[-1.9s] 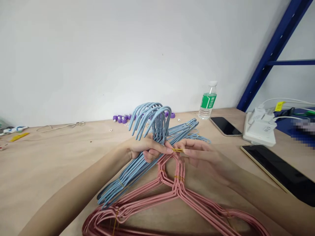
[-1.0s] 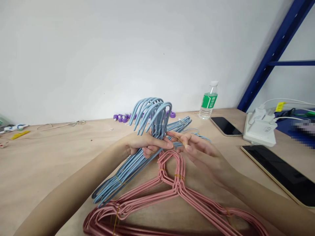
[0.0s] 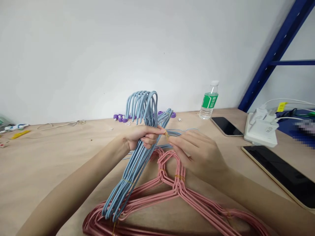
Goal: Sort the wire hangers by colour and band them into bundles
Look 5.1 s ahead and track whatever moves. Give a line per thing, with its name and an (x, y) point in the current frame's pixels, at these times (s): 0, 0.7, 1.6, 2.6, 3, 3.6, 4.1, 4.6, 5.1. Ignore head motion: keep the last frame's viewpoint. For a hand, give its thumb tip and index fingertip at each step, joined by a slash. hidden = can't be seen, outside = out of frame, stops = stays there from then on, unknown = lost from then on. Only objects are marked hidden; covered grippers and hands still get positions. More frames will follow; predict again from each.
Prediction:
bundle of blue wire hangers: (143, 151) (143, 155) (140, 154) (141, 152) (141, 154) (164, 143) (189, 159) (194, 161) (198, 170)
yellow rubber band: (167, 134) (171, 148) (167, 146) (170, 141) (172, 156) (194, 120) (193, 105) (191, 108) (170, 118)
left hand: (164, 132)/(156, 133) (173, 151)/(164, 148) (171, 150)/(159, 148) (171, 144)/(160, 145) (174, 146)/(156, 147) (209, 153)/(176, 148) (173, 112)/(176, 119) (193, 109)/(191, 117) (165, 118)/(158, 124)
right hand: (175, 142)/(168, 148) (171, 150)/(177, 157) (165, 148)/(168, 148) (172, 141)/(175, 145) unknown

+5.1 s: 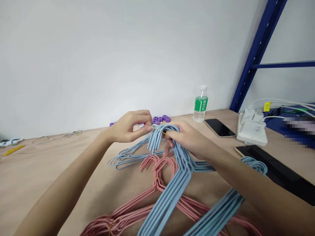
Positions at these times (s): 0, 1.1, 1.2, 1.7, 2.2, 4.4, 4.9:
bundle of blue wire hangers: (186, 177) (181, 157) (182, 157) (189, 147) (164, 191) hidden hidden
bundle of blue wire hangers: (145, 149) (145, 149) (145, 149) (145, 149) (145, 149) (140, 132) (134, 134)
yellow rubber band: (157, 127) (188, 140) (188, 141) (193, 128) (162, 156) hidden hidden
left hand: (153, 127)/(147, 134) (153, 161)/(148, 164) (151, 161)/(146, 163) (176, 167)/(175, 166) (140, 187)/(142, 187) (134, 130)/(136, 130) unknown
right hand: (162, 135)/(164, 137) (179, 113)/(179, 108) (181, 112)/(179, 106) (186, 101)/(194, 92) (182, 170)/(171, 130) unknown

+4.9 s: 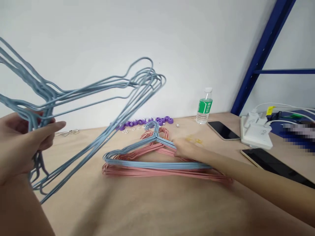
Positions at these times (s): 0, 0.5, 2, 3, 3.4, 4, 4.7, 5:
bundle of blue wire hangers: hidden (160, 146) (151, 139) stops
bundle of blue wire hangers: (142, 134) (135, 137) (185, 185) (178, 181) (178, 181) (182, 188) (181, 185) (181, 184)
bundled pink wire hangers: hidden (164, 152) (156, 148) stops

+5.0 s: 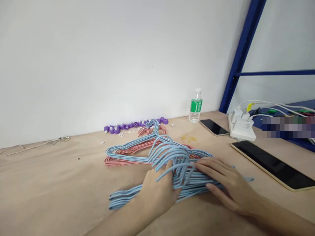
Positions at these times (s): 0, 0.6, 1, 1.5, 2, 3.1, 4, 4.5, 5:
bundle of blue wire hangers: (181, 180) (176, 176) (176, 174) (170, 175) (170, 175) (173, 179) (178, 177) stops
yellow rubber band: hidden hidden hidden hidden (199, 127) hidden hidden (143, 175) (142, 151)
left hand: (172, 181)/(171, 176) (170, 175)/(170, 171) (175, 174)/(176, 173) (170, 173)/(166, 177) (170, 173)/(166, 176) (173, 149)/(190, 161) (150, 179)/(132, 182) (122, 169)/(116, 143) (160, 158)/(160, 133)
right hand: (207, 175)/(193, 164) (196, 143)/(198, 147) (196, 130)/(196, 136) (195, 142)/(201, 146) (196, 128)/(198, 132) (159, 156)/(156, 137) (164, 146)/(165, 132) (162, 148)/(159, 144) (162, 150)/(159, 143)

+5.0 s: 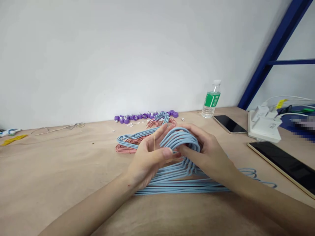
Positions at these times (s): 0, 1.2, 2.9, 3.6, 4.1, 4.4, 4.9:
bundle of blue wire hangers: (190, 170) (186, 176) hidden (137, 147) (153, 155) (154, 161) (155, 157)
yellow rubber band: (155, 142) (202, 160) hidden (119, 127) (139, 139) stops
left hand: (177, 150)/(173, 125) (197, 184)/(200, 143) unknown
right hand: (175, 143)/(172, 136) (199, 173)/(200, 182) (201, 128)/(204, 131) (207, 119)/(197, 118) (200, 110)/(198, 114) (196, 118)/(199, 119) (206, 109)/(199, 114)

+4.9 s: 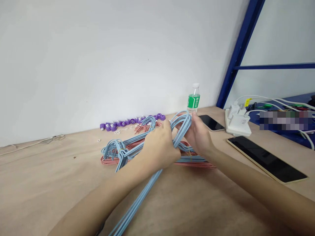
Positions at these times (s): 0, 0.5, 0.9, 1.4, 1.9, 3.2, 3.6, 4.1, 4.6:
bundle of blue wire hangers: (140, 167) (139, 168) (139, 167) (145, 164) (148, 162) (146, 168) (143, 169) (142, 170) (140, 170)
yellow rubber band: hidden hidden hidden hidden hidden hidden hidden (162, 143) (183, 150)
left hand: (172, 148)/(170, 133) (179, 152)/(175, 138) (182, 154)/(176, 137) (181, 111)/(186, 112) (179, 116)/(195, 121) (162, 148)/(141, 150) (141, 141)/(128, 148) (158, 127)/(144, 117) (191, 166)/(185, 153)
right hand: (185, 113)/(179, 118) (180, 138)/(172, 118) (190, 122)/(182, 107) (185, 128)/(184, 115) (185, 130)/(186, 117) (182, 135)/(182, 123) (188, 151)/(177, 141) (182, 146)/(177, 141) (180, 144)/(180, 141)

